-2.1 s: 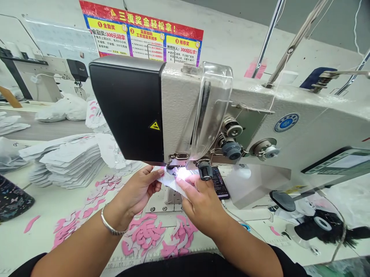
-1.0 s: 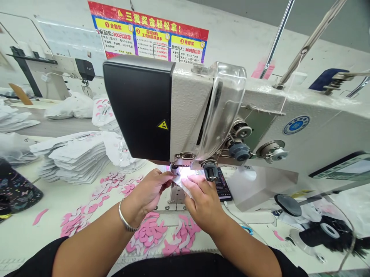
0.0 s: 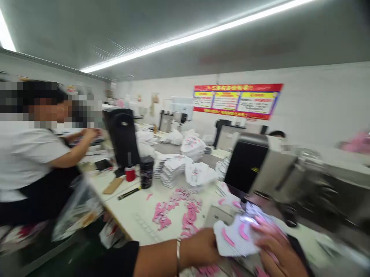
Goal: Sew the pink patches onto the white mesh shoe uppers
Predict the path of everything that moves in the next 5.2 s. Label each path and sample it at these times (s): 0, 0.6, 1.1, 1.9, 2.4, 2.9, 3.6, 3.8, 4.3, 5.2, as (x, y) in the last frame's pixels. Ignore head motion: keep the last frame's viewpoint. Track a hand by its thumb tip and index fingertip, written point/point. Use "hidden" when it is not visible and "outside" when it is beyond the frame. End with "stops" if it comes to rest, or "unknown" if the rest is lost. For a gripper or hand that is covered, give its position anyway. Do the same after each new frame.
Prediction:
white mesh shoe upper with pink patches: (240, 233) (240, 227) (240, 238) (239, 242) (240, 238) (255, 225) (242, 234) (242, 234) (242, 238) (242, 238)
small pink patch: hidden hidden hidden hidden hidden (246, 241) (245, 217) (247, 218) (248, 220) (246, 217)
left hand: (231, 251)/(227, 240) (230, 226)/(221, 225) (231, 250)/(229, 248) (173, 208)/(171, 207) (186, 206)/(183, 208) (247, 240)/(241, 240) (245, 214)/(240, 214) (246, 215)/(241, 216) (246, 216)/(241, 218) (250, 215)/(241, 213)
right hand: (263, 245)/(258, 247) (269, 237)/(261, 224) (259, 232)/(250, 221) (256, 233)/(251, 223) (260, 235)/(251, 224) (246, 246)/(249, 260) (258, 234)/(252, 223) (259, 234)/(252, 222) (261, 235)/(250, 222) (260, 235)/(249, 222)

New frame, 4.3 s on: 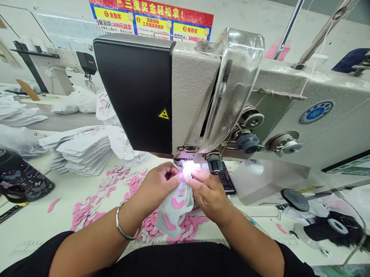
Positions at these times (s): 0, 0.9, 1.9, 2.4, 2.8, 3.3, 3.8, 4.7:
white mesh shoe upper with pink patches: (178, 202) (177, 202) (176, 200) (175, 200) (175, 199) (174, 195) (169, 187) (169, 184)
left hand: (183, 174)/(178, 179) (185, 173)/(177, 174) (187, 171)/(180, 169) (187, 172)/(183, 160) (185, 171)/(179, 165) (179, 176)/(177, 168) (166, 181)/(167, 173) (153, 176)/(155, 168)
right hand: (196, 185)/(186, 180) (196, 185)/(185, 179) (195, 182)/(186, 176) (195, 182)/(185, 175) (194, 180)/(185, 174) (191, 181)/(185, 172) (187, 184)/(184, 172) (189, 179)/(185, 171)

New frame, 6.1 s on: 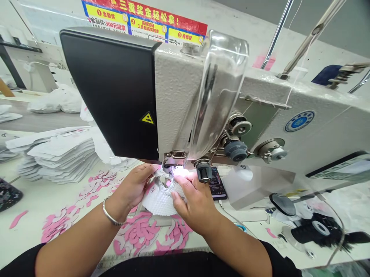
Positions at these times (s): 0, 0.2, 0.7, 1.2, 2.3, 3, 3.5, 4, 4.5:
white mesh shoe upper with pink patches: (163, 194) (163, 193) (164, 194) (166, 195) (167, 200) (168, 199) (165, 203) (165, 208) (165, 212)
small pink patch: hidden hidden hidden hidden hidden hidden (193, 194) (176, 181) (173, 186)
left hand: (161, 167)/(159, 176) (160, 167)/(161, 175) (156, 177)/(158, 179) (152, 184)/(148, 184) (160, 192)/(160, 192) (162, 193)/(163, 193) (164, 191)/(164, 189) (170, 192)/(168, 192) (171, 190)/(172, 189)
right hand: (175, 193)/(174, 178) (178, 195)/(177, 182) (181, 195)/(177, 183) (189, 195)/(183, 187) (193, 191)/(196, 188) (190, 208)/(188, 204) (195, 189)/(192, 189) (181, 183)/(177, 180) (180, 183)/(176, 180)

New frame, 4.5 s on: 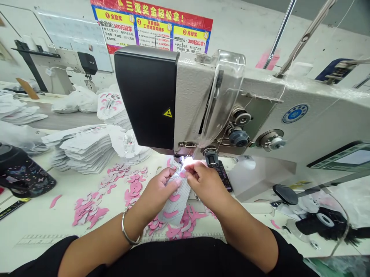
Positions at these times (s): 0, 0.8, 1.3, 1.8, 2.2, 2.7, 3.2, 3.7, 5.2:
white mesh shoe upper with pink patches: (176, 196) (177, 193) (168, 189) (171, 184) (173, 182) (174, 180) (175, 178) (185, 170) (186, 172)
left hand: (181, 178)/(182, 178) (182, 173)/(182, 176) (183, 168)/(181, 172) unknown
right hand: (189, 173)/(185, 170) (198, 177)/(188, 172) (193, 180)/(185, 170) (192, 177)/(185, 169) (192, 177)/(185, 169) (192, 177)/(185, 169) (191, 176)/(186, 169) (193, 175)/(187, 167) (186, 183)/(183, 173)

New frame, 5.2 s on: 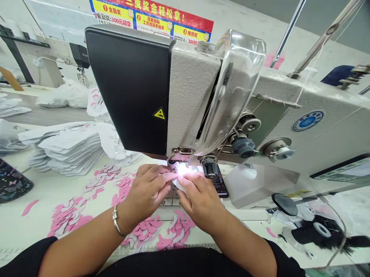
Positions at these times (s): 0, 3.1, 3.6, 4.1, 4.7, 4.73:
white mesh shoe upper: hidden (123, 250) (192, 238) (193, 189) stops
left hand: (168, 181)/(178, 176) (150, 271)/(162, 239) (161, 189)/(161, 185) (171, 170)/(168, 167) (143, 205)/(142, 204) (143, 209)/(142, 208)
right hand: (180, 191)/(178, 180) (174, 205)/(166, 191) (214, 198)/(208, 186) (215, 168)/(210, 171) (219, 198)/(220, 206) (219, 200)/(219, 206)

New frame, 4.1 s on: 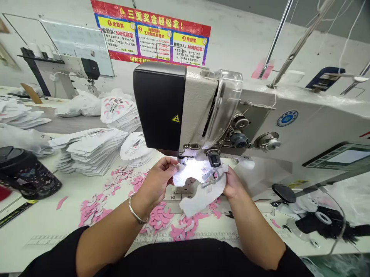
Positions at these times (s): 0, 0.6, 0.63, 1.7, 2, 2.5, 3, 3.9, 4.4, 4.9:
white mesh shoe upper: (201, 181) (202, 179) (202, 179) (203, 179) (201, 178) (202, 175) (193, 173) stops
small pink patch: hidden hidden hidden hidden (157, 193) (174, 177) (179, 178) (180, 176) stops
left hand: (181, 165)/(177, 164) (156, 198)/(155, 198) (156, 202)/(155, 201) (160, 202)/(161, 205) (157, 196)/(156, 195) (176, 174)/(172, 176) (183, 173)/(176, 177) stops
right hand: (219, 164)/(215, 167) (224, 191)/(225, 198) (224, 192)/(224, 199) (222, 196)/(220, 198) (224, 196)/(222, 201) (198, 194)/(193, 189) (189, 182)/(185, 177) (188, 185)/(182, 183) (190, 185)/(184, 186) (190, 185)/(186, 183)

